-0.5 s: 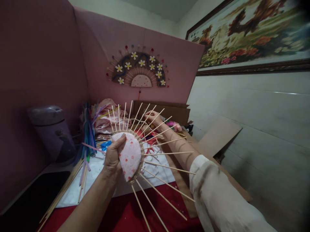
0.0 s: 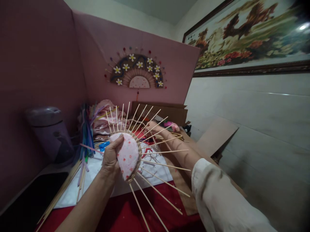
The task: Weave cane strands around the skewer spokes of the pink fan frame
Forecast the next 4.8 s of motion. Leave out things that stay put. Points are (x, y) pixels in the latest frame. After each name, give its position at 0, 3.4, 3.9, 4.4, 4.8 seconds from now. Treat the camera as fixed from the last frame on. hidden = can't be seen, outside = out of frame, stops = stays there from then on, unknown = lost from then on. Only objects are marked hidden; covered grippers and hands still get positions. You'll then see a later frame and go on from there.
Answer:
thin brown cane strand: hidden hidden (140, 122) (169, 125) (187, 134)

